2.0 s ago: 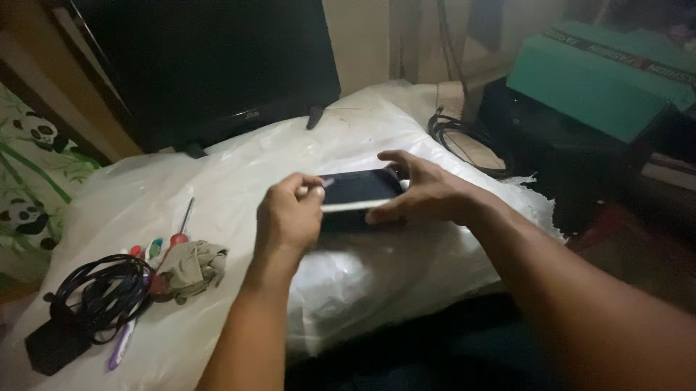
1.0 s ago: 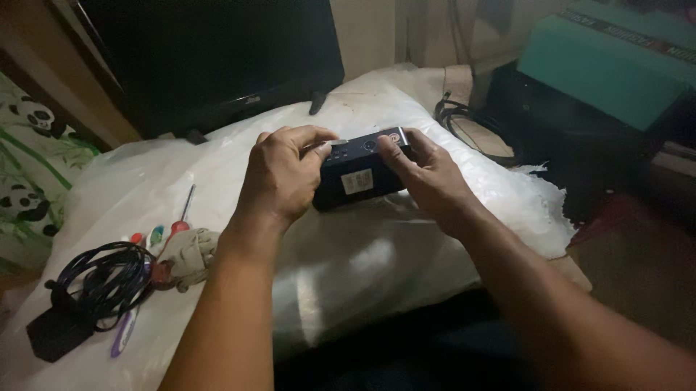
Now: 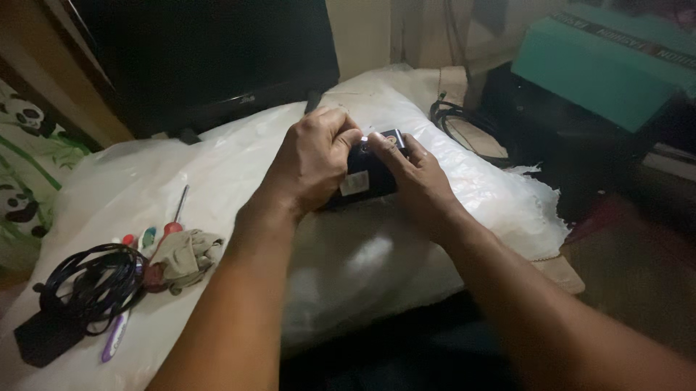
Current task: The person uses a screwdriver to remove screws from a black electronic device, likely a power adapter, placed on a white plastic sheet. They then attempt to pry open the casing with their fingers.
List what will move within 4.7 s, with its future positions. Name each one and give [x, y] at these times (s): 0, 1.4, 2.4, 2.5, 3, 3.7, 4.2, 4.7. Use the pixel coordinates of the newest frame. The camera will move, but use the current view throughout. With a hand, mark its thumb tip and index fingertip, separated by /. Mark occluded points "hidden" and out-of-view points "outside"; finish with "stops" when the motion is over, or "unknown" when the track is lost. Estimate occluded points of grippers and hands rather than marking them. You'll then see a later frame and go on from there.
small thin metal tool: [363, 138] [335, 133] [335, 135] [335, 135] [328, 137] [340, 139] [342, 148] [346, 159]
left hand: [358, 131]/[357, 139] [356, 137]/[350, 138] [357, 138]/[351, 139] [354, 138]/[351, 139] [350, 136]/[345, 139] [357, 141]/[353, 142] [354, 151]/[353, 155] [358, 156]/[342, 164]
right hand: [377, 138]/[369, 145] [384, 147]/[378, 147] [387, 149]/[383, 138] [389, 150]/[387, 142] [389, 148]/[384, 137] [386, 152]/[382, 142] [386, 157]/[381, 146] [386, 163]/[379, 149]

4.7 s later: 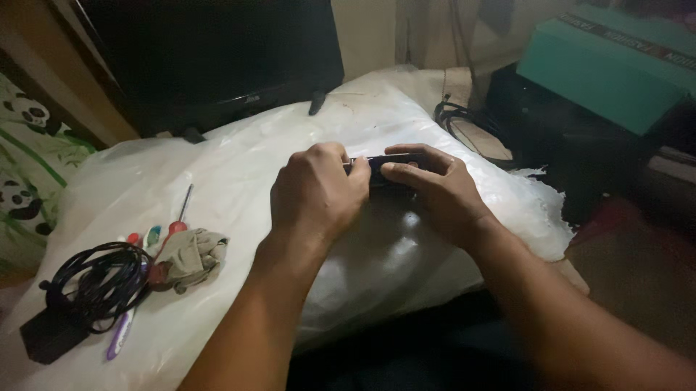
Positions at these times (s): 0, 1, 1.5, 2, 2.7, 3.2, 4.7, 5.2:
black electronic box with white label: [378, 174] [384, 170] [384, 164] [379, 162] [381, 162] [382, 182] [392, 171] [394, 169]
left hand: [362, 160]/[345, 168] [367, 150]/[366, 149] [376, 145]/[376, 140] [359, 133]/[359, 129] [329, 128]/[343, 126] [330, 156]/[344, 160] [357, 142]/[361, 141] [366, 155]/[370, 154]
right hand: [390, 167]/[383, 153] [391, 192]/[409, 156] [396, 178]/[400, 143] [416, 147]/[388, 144] [434, 142]/[410, 135] [429, 179]/[419, 145] [435, 186]/[434, 145] [427, 177]/[427, 136]

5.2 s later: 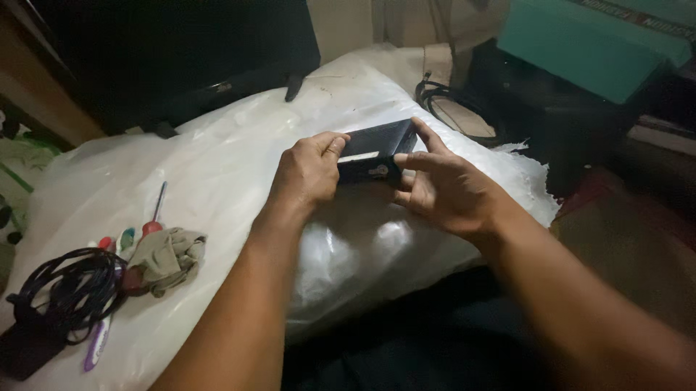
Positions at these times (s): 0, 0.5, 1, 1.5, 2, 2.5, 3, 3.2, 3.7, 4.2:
black electronic box with white label: [371, 152] [370, 155] [362, 156] [360, 155] [348, 153] stops
small thin metal tool: hidden hidden hidden hidden [377, 178] [374, 176] [361, 173] [360, 174] [377, 172] hidden
left hand: [341, 139]/[346, 138] [352, 146]/[352, 141] [344, 151]/[345, 151] [327, 122]/[315, 140] [375, 186]/[385, 192] [374, 181]/[380, 192] [353, 175]/[365, 179] [356, 172]/[364, 178] [375, 176]/[378, 180] [361, 167]/[339, 167]
right hand: [403, 158]/[404, 115] [403, 166]/[396, 119] [394, 176]/[403, 129] [387, 170]/[382, 123] [392, 169]/[386, 130] [390, 167]/[387, 130] [388, 166]/[393, 129] [386, 164]/[394, 128] [382, 163]/[379, 127] [382, 163]/[391, 129]

